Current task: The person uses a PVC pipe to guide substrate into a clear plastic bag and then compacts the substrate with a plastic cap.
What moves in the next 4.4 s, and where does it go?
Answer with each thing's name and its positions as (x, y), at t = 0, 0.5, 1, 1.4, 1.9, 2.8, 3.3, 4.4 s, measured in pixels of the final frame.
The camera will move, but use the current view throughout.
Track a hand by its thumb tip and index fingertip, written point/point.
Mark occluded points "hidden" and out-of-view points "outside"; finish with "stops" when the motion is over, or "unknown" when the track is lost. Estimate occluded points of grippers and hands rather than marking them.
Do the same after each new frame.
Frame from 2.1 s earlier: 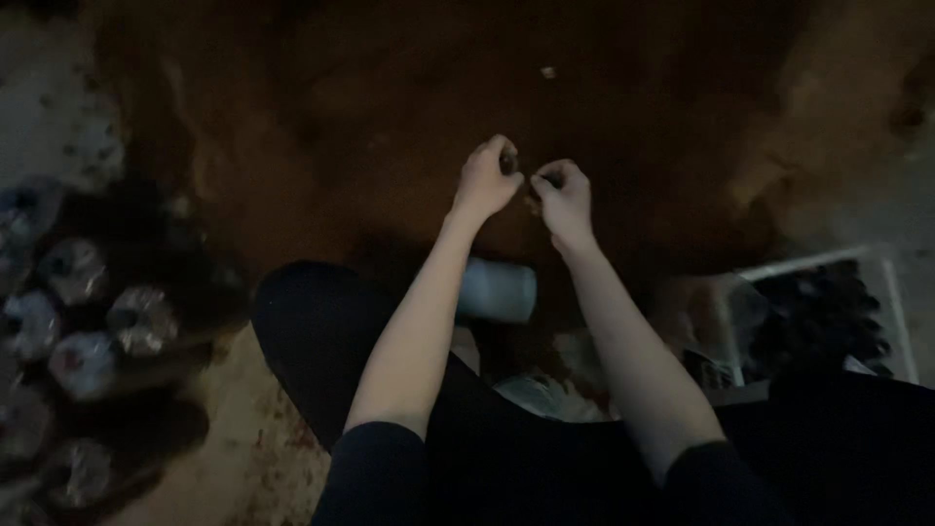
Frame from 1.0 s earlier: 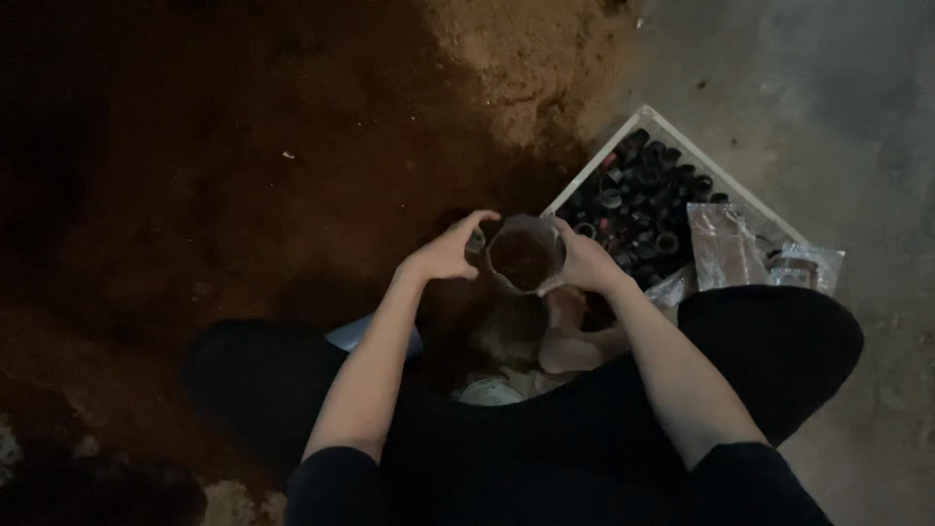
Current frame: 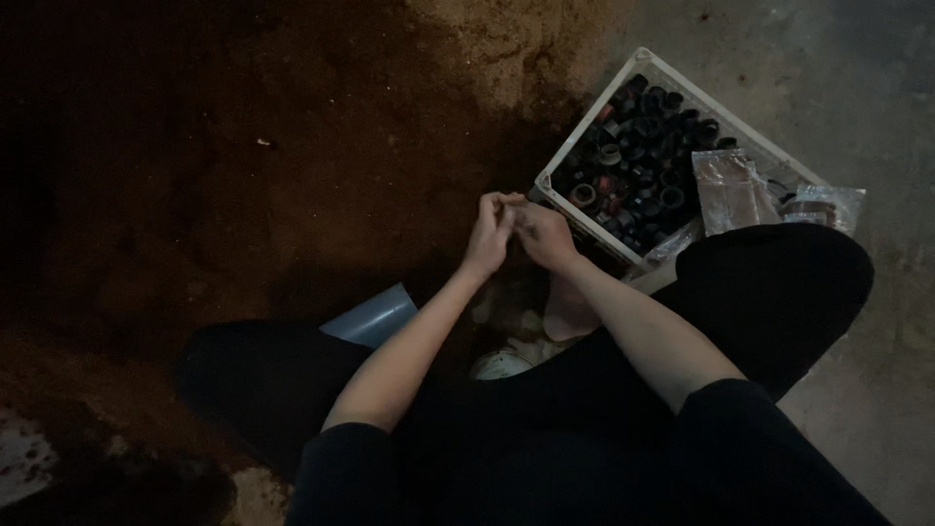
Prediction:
dark plastic neck ring: (501, 213) (511, 218) (516, 218) (511, 218) (510, 218) (511, 233) (508, 239) (501, 238)
left hand: (511, 210)/(510, 203) (520, 217)/(517, 208) (521, 219)/(520, 201) (519, 219)/(510, 206) (524, 222)/(514, 207) (519, 244)/(507, 218) (524, 248)/(510, 220) (516, 238)/(512, 226)
right hand: (509, 217)/(508, 215) (511, 230)/(515, 227) (523, 217)/(523, 211) (524, 221)/(528, 224) (526, 218)/(532, 214) (517, 215)/(531, 227) (515, 226)/(517, 217) (506, 233)/(515, 227)

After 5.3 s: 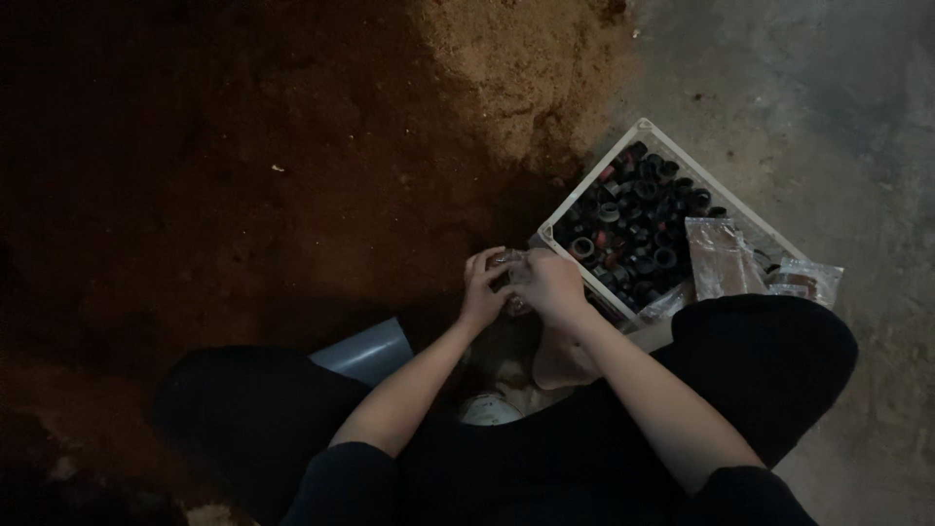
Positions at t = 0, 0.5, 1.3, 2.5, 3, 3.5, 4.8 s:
left hand: (520, 289)/(515, 267) (512, 283)/(517, 267) (522, 296)/(521, 272) (517, 293)/(518, 270) (517, 296)/(509, 272) (503, 275)/(500, 280) (519, 292)/(513, 268)
right hand: (515, 285)/(527, 274) (513, 277)/(519, 281) (517, 291)/(530, 295) (499, 282)/(504, 283) (513, 279)/(515, 268) (505, 297)/(512, 272) (515, 289)/(510, 251)

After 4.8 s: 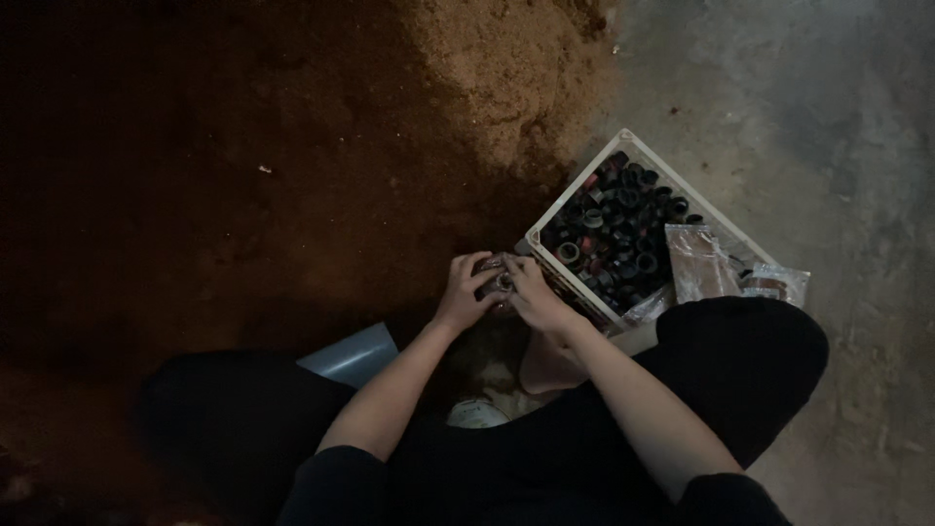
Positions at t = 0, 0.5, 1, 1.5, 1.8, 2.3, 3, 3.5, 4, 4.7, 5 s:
dark plastic cap: hidden (500, 280) (494, 283) (492, 280) (491, 281) (493, 278) (491, 278) (490, 280) (489, 288) (482, 283) (484, 282)
right hand: (504, 290)/(499, 253) (497, 285)/(504, 267) (500, 287)/(503, 275) (494, 284)/(500, 277) (499, 286)/(505, 280) (503, 283)/(506, 276) (502, 285)/(505, 276) (506, 289)/(504, 281) (510, 296)/(506, 286) (498, 279)/(502, 279) (499, 297)/(503, 275)

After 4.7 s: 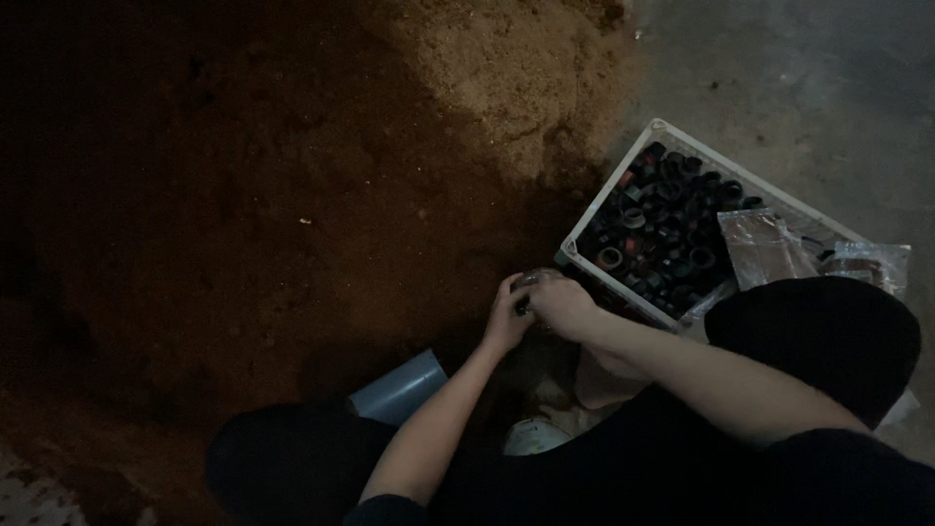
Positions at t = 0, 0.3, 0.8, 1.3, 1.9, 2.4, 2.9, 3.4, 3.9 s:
left hand: (538, 312)/(537, 291) (543, 309)/(539, 288) (549, 310)/(537, 288) (543, 309)/(538, 289) (548, 304)/(546, 280) (539, 302)/(545, 276) (532, 290)/(541, 276) (530, 285)/(540, 275) (525, 279)/(528, 262)
right hand: (540, 298)/(543, 297) (542, 316)/(543, 294) (553, 315)/(536, 295) (544, 309)/(537, 285) (565, 300)/(542, 281) (547, 291)/(553, 294) (546, 298)/(541, 285) (545, 289)/(547, 295) (549, 298)/(548, 295)

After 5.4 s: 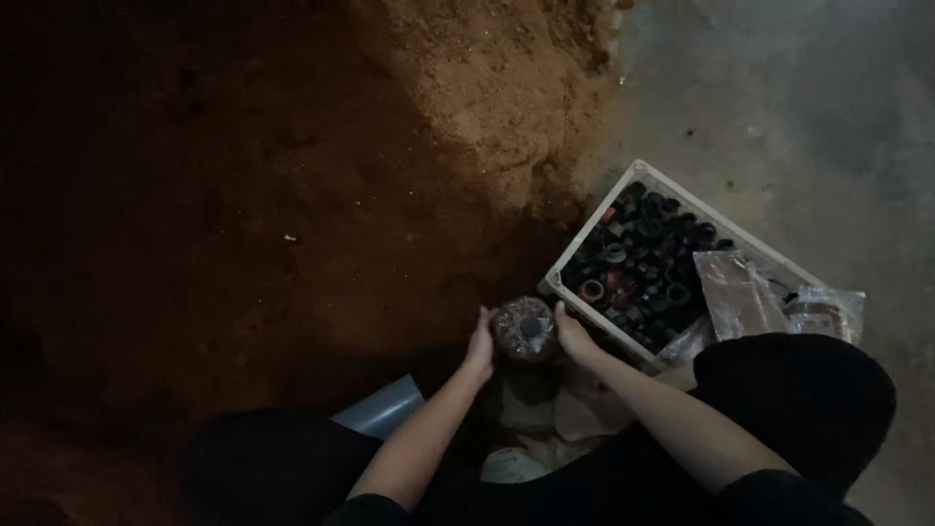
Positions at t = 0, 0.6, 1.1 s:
clear plastic bag of substrate: (526, 330) (489, 325) (401, 399)
dark plastic cap: (530, 327) (496, 318) (399, 383)
left hand: (483, 304)/(502, 306) (466, 297)/(480, 303) (351, 372)/(374, 371)
right hand: (547, 296)/(546, 316) (493, 314)/(509, 298) (394, 480)/(381, 390)

